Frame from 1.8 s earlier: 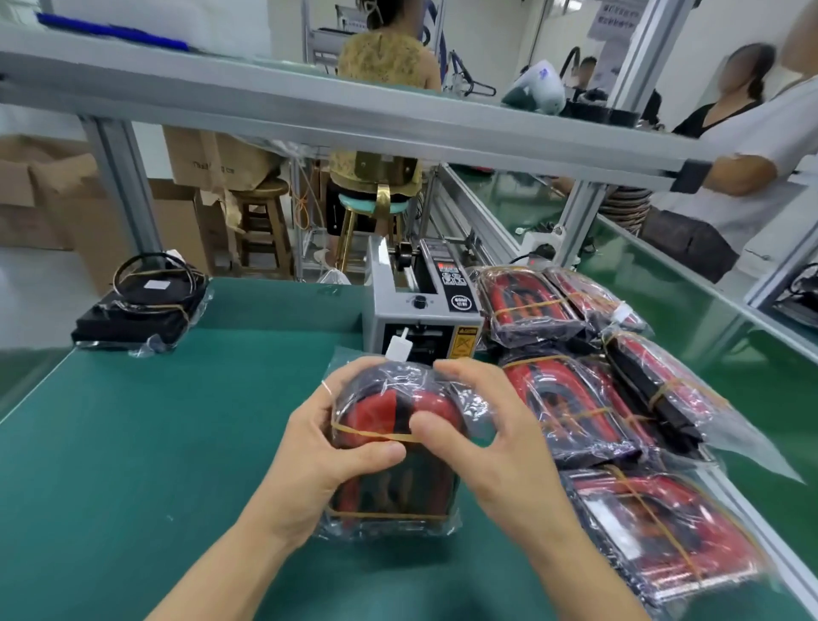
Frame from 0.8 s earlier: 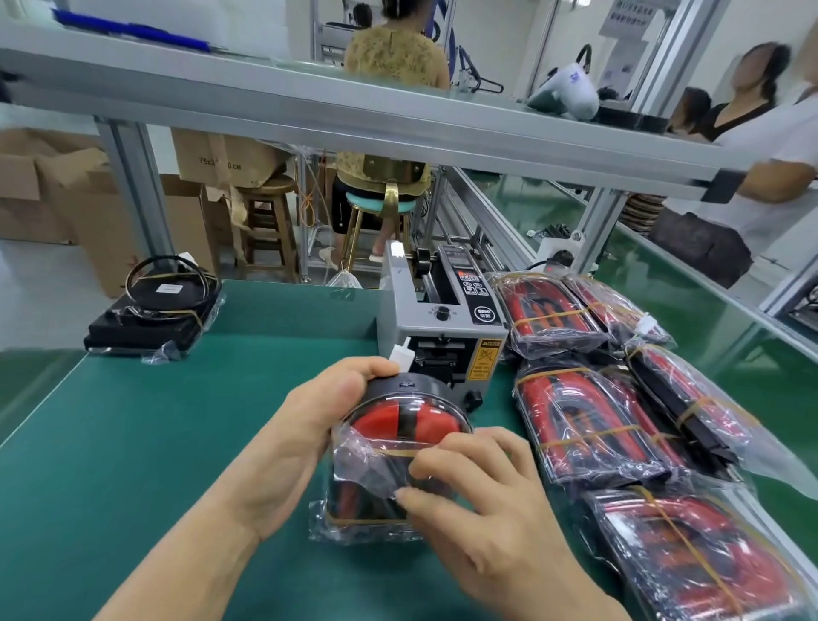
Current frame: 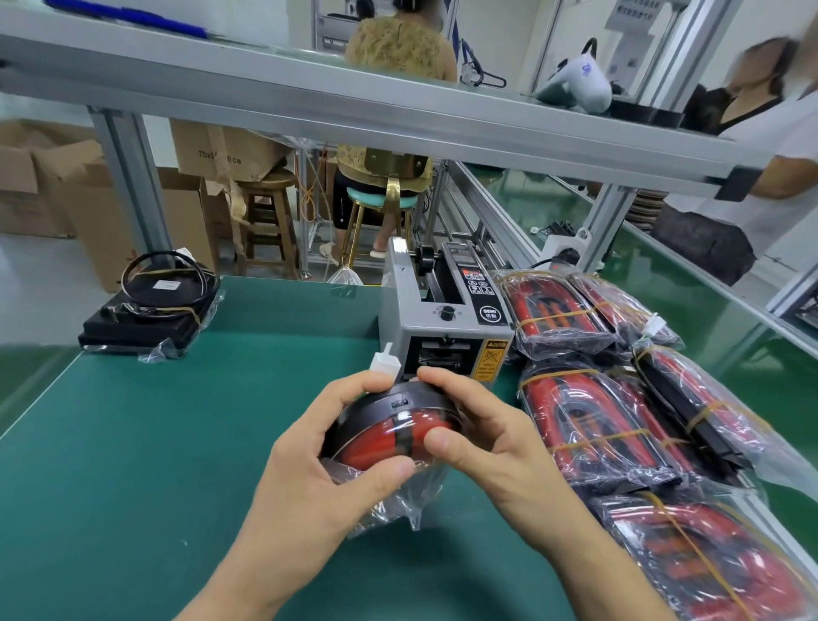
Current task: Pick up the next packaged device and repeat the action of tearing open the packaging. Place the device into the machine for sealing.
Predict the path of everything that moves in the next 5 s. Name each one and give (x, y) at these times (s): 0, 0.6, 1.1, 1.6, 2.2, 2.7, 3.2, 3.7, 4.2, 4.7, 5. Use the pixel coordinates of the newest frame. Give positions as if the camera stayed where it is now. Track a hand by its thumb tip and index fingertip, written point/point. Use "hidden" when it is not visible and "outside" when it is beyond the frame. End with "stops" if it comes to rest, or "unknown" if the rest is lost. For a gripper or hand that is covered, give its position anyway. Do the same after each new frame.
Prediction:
red and black tail light in plastic wrap: (390, 442) (375, 450) (364, 441) (361, 430) (360, 445) (360, 452) (360, 444) (358, 441) (360, 441) (363, 443) (367, 443)
small piece of black tape: hidden hidden hidden (450, 345) (383, 407) (385, 418) (384, 411) (379, 406) (380, 408) stops
left hand: (415, 480)/(399, 384) (403, 486)/(376, 381) (383, 466)/(362, 376) (385, 467)/(368, 377) (396, 467)/(358, 394) (396, 466)/(392, 409) (398, 466)/(360, 396) (396, 466)/(353, 404) (400, 460)/(367, 407) (401, 460)/(372, 409) (403, 461)/(385, 406)
right hand: (426, 439)/(413, 377) (484, 380)/(478, 397) (448, 353)/(451, 355) (449, 345)/(460, 356) (388, 403)/(383, 415) (385, 410)/(383, 426) (386, 395)/(390, 418) (383, 402)/(384, 421) (385, 398)/(386, 421) (389, 404)/(389, 415) (392, 405)/(388, 420)

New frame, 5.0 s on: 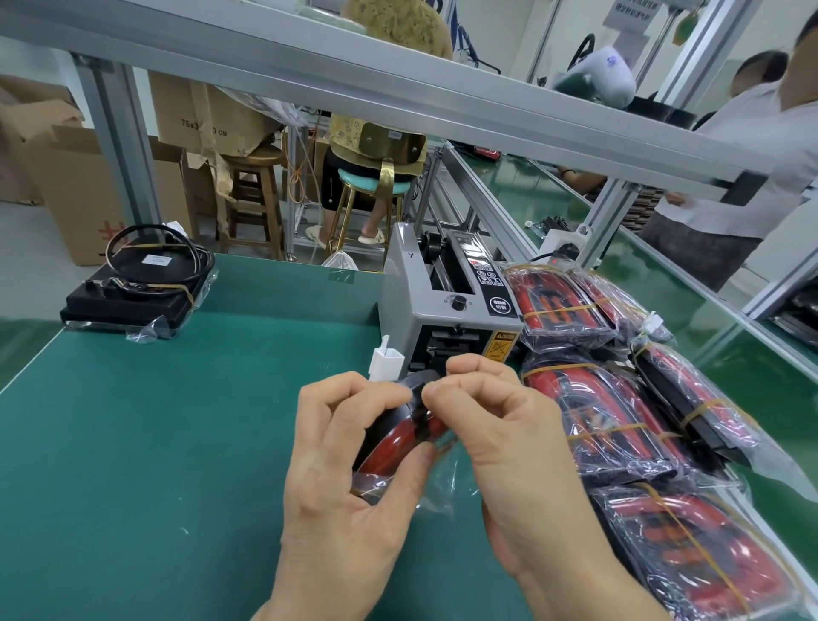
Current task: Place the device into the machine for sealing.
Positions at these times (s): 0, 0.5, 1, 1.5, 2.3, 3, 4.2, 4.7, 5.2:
red and black tail light in plastic wrap: (399, 433) (400, 432) (398, 430) (400, 431) (397, 432) (400, 432) (403, 425) (397, 424) (434, 513)
left hand: (434, 452)/(419, 396) (436, 454)/(416, 389) (433, 453)/(416, 389) (436, 454)/(419, 392) (438, 455)/(420, 393) (434, 455)/(410, 392) (432, 442)/(415, 388) (431, 442)/(395, 401) (442, 555)/(438, 435)
right hand: (422, 395)/(422, 410) (418, 390)/(421, 404) (418, 396)/(422, 410) (421, 397)/(422, 406) (423, 401)/(423, 410) (421, 409)/(425, 405) (436, 360)/(434, 362) (445, 412)/(422, 426) (476, 536)/(432, 437)

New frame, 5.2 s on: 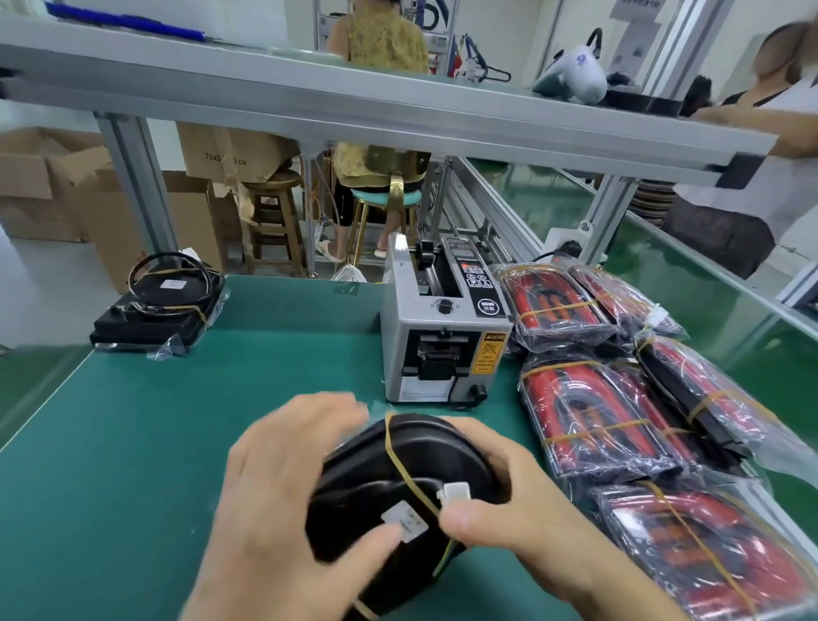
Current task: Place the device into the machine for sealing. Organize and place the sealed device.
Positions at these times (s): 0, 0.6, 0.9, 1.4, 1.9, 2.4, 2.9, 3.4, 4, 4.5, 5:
red and black tail light in plastic wrap: (396, 506) (407, 478) (383, 494) (388, 489) (394, 481) (374, 461) (357, 465) (369, 442) (349, 463) stops
small piece of black tape: hidden hidden hidden hidden hidden hidden hidden (440, 366) (351, 455) stops
left hand: (404, 547)/(395, 431) (335, 518)/(331, 417) (372, 460)/(382, 404) (361, 428)/(357, 429) (364, 518)/(369, 420) (355, 524)/(336, 444) (349, 519)/(323, 450) (368, 499)/(332, 433) (365, 500)/(331, 446) (362, 498)/(325, 463) (364, 499)/(329, 465)
right hand: (433, 527)/(404, 436) (419, 495)/(401, 407) (402, 507)/(364, 408) (371, 452)/(370, 420) (375, 424)/(364, 418) (453, 361)/(451, 359) (445, 346)/(450, 349) (441, 371)/(444, 392) (353, 450)/(348, 460) (351, 453)/(346, 464) (351, 454)/(341, 469)

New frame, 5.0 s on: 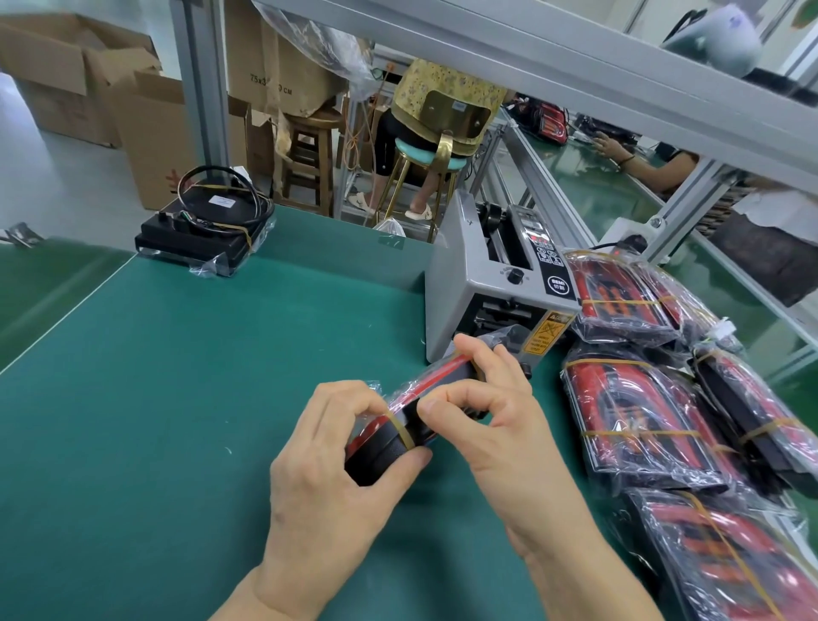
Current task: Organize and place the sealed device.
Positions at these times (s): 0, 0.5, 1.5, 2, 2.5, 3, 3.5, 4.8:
red and black tail light in plastic wrap: (412, 414) (411, 415) (414, 416) (424, 414) (390, 419) (427, 415) (428, 400) (421, 400)
left hand: (428, 455)/(391, 415) (430, 455)/(393, 415) (422, 452)/(415, 411) (423, 447)/(411, 407) (357, 429)/(352, 398) (482, 442)/(498, 379) (472, 418)/(464, 361) (478, 422)/(468, 352)
right hand: (415, 408)/(408, 421) (420, 406)/(413, 411) (418, 412)/(417, 415) (437, 388)/(446, 366) (458, 420)/(463, 375) (463, 351)/(464, 363) (517, 346)/(512, 344) (511, 321)/(500, 334)

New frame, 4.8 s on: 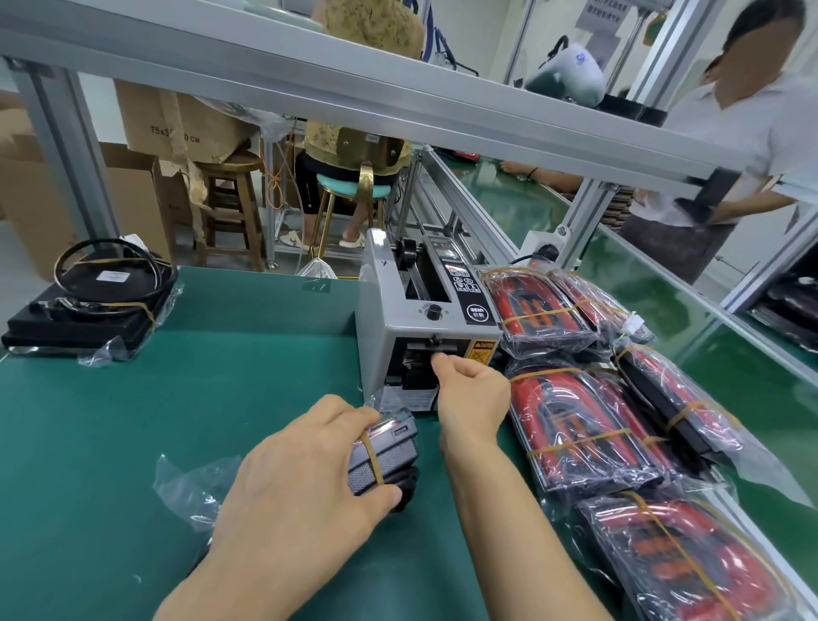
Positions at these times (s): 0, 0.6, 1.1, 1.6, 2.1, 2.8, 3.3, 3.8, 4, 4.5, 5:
red and black tail light in plastic wrap: (348, 471) (345, 473) (349, 484) (355, 487) (358, 477) (356, 473) (355, 474) (354, 474) (355, 477) (380, 445) (346, 473)
small piece of black tape: hidden (418, 406) (408, 428) (405, 433) hidden hidden hidden hidden hidden hidden hidden
left hand: (411, 483)/(392, 406) (413, 473)/(388, 402) (413, 478)/(390, 419) (410, 494)/(411, 448) (406, 490)/(392, 447) (378, 549)/(410, 443) (378, 551)/(411, 443) (384, 553)/(417, 448) (381, 548)/(416, 445) (384, 472)/(330, 357) (391, 393)/(371, 384)
right hand: (439, 356)/(429, 372) (416, 405)/(408, 420) (408, 429)/(418, 453) (407, 433)/(402, 446) (401, 419)/(404, 419) (425, 370)/(501, 299) (462, 354)/(477, 326) (438, 340)/(439, 348) (432, 347)/(437, 351) (458, 389)/(433, 382) (447, 372)/(428, 370)

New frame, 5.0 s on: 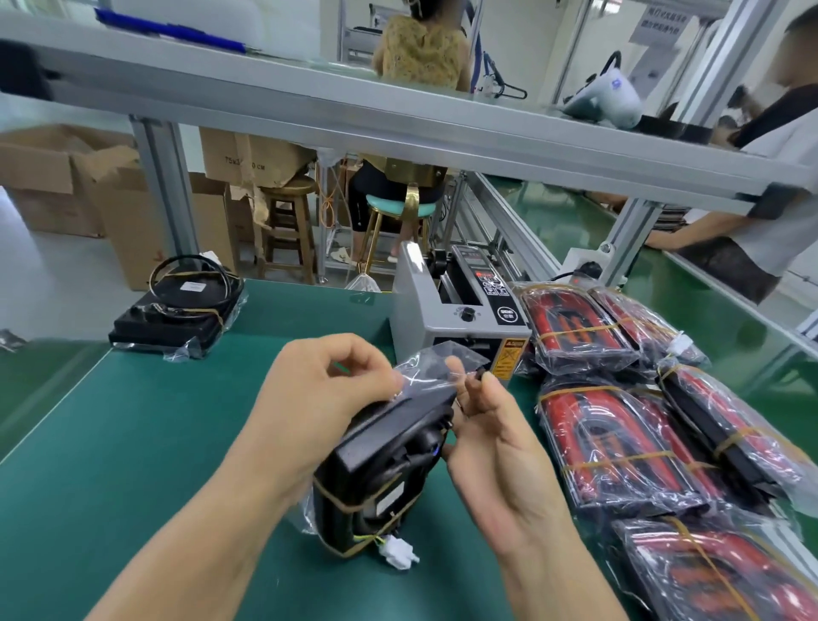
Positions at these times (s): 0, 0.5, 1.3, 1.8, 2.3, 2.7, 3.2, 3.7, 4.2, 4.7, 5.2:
red and black tail light in plastic wrap: (380, 461) (369, 459) (371, 464) (392, 459) (395, 462) (411, 432) (454, 444) (464, 451) (467, 450) (456, 445) (442, 450)
small piece of black tape: (481, 373) (404, 372) (450, 385) (499, 334) (484, 343) (471, 352) (475, 409) (468, 417) (466, 417) hidden hidden
left hand: (422, 392)/(404, 383) (356, 355)/(343, 377) (352, 392)/(391, 396) (400, 384)/(389, 363) (371, 351)/(386, 360) (448, 472)/(410, 385) (491, 494)/(450, 422) (495, 504)/(459, 428) (497, 499)/(465, 426) (485, 488)/(453, 427) (467, 491)/(457, 407)
right hand: (475, 378)/(457, 374) (420, 362)/(412, 381) (456, 381)/(447, 400) (508, 336)/(491, 350) (486, 344)/(474, 361) (465, 355)/(453, 374) (475, 404)/(466, 422) (470, 418)/(465, 434) (468, 417)/(463, 436) (467, 400)/(483, 390) (453, 389)/(471, 370)

